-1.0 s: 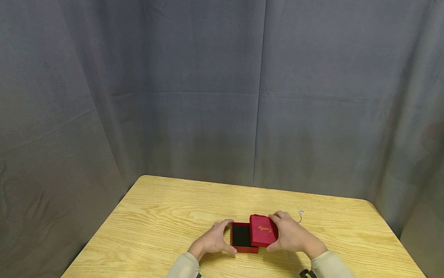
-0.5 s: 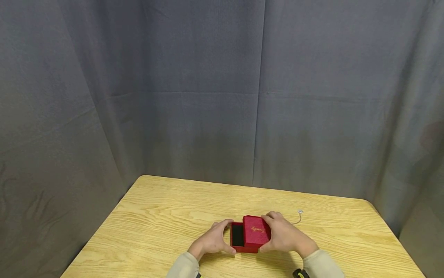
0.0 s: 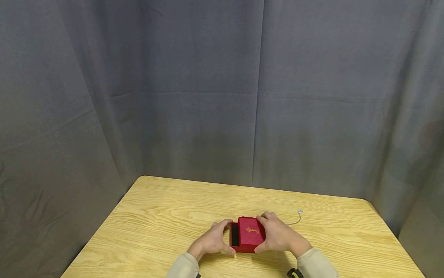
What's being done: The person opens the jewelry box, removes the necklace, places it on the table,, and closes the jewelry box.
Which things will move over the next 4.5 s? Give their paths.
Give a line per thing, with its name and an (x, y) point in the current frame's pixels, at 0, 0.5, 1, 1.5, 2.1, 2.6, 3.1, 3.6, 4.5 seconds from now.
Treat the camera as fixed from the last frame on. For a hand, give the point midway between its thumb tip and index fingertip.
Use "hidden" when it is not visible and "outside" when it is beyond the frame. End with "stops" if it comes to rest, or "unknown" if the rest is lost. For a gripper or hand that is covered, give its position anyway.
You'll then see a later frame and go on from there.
red jewelry box lid with gold lettering: (251, 231) (248, 232) (244, 232) stops

